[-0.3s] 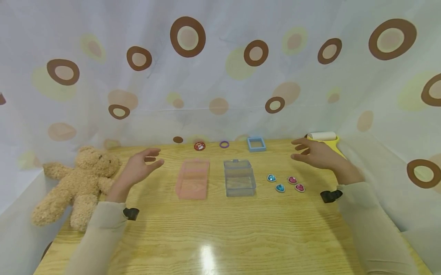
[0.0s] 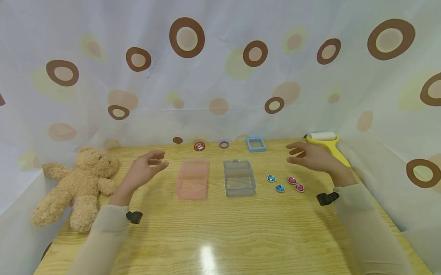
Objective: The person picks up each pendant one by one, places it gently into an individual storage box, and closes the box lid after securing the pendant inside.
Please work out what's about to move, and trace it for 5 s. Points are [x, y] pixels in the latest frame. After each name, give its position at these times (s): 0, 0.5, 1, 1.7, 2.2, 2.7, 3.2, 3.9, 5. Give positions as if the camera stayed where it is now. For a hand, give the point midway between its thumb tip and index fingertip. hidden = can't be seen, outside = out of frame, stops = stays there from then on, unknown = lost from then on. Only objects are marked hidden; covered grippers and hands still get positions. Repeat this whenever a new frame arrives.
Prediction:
left hand: [175, 156] [184, 161] [192, 164] [207, 169] [219, 174] [227, 176] [232, 177] stops
right hand: [289, 153] [285, 158] [282, 163] [278, 167] [275, 171] [274, 172] stops

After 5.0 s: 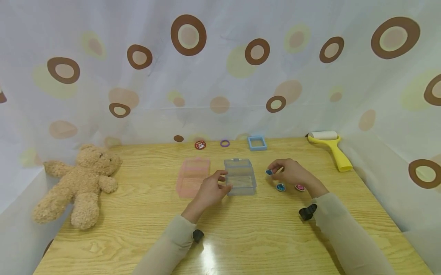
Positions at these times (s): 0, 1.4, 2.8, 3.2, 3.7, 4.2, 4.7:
blue gem pendant: [269, 173] [249, 174] [244, 181] [248, 188] stops
right hand: [272, 172] [253, 173] [248, 180] [248, 179] [252, 174] [261, 170] [271, 173]

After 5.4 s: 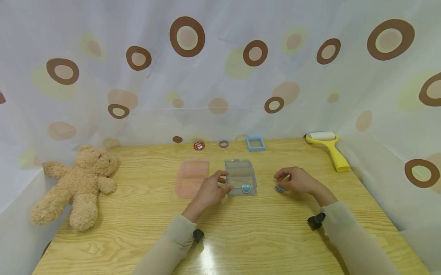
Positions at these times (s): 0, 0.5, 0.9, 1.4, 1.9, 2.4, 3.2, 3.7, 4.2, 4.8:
blue gem pendant: [279, 189] [278, 187] [279, 187] [276, 184] [270, 178] [260, 171] [245, 175] [243, 178] [242, 180] [238, 183]
right hand: [278, 180] [280, 184] [281, 186] [279, 182] [273, 178] [263, 171] [249, 175] [246, 178] stops

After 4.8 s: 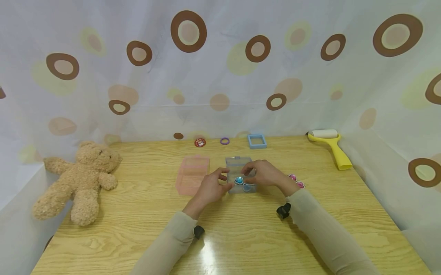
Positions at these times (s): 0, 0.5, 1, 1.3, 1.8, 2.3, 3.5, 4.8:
left hand: [236, 175] [235, 175] [229, 174] [220, 170] [200, 165] [189, 167] [191, 175] [190, 175]
right hand: [247, 176] [251, 171] [256, 167] [261, 165] [270, 164] [278, 164] [292, 175] [288, 173]

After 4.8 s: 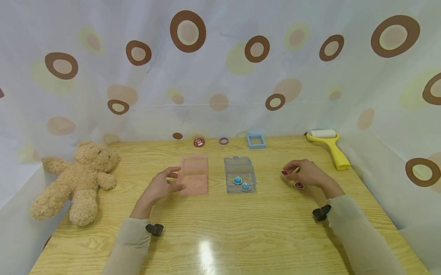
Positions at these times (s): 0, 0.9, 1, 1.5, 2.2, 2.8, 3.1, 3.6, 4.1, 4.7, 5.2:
pink gem pendant: [285, 173] [263, 169] [260, 169] [245, 168] [229, 169] [216, 172] [209, 173] [201, 178] [197, 179] stops
right hand: [287, 172] [265, 170] [263, 169] [248, 170] [232, 170] [220, 171] [214, 173] [206, 178] [203, 180] stops

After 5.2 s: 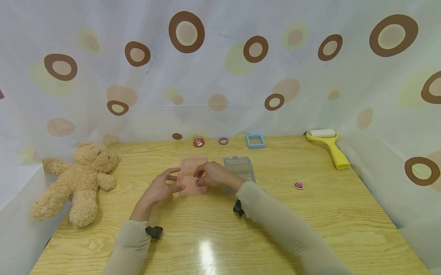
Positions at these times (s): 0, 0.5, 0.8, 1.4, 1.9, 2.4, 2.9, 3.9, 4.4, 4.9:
right hand: [202, 179] [203, 177] [207, 176] [223, 170] [238, 168] [253, 167] [268, 169] [293, 175] [297, 179] [298, 183]

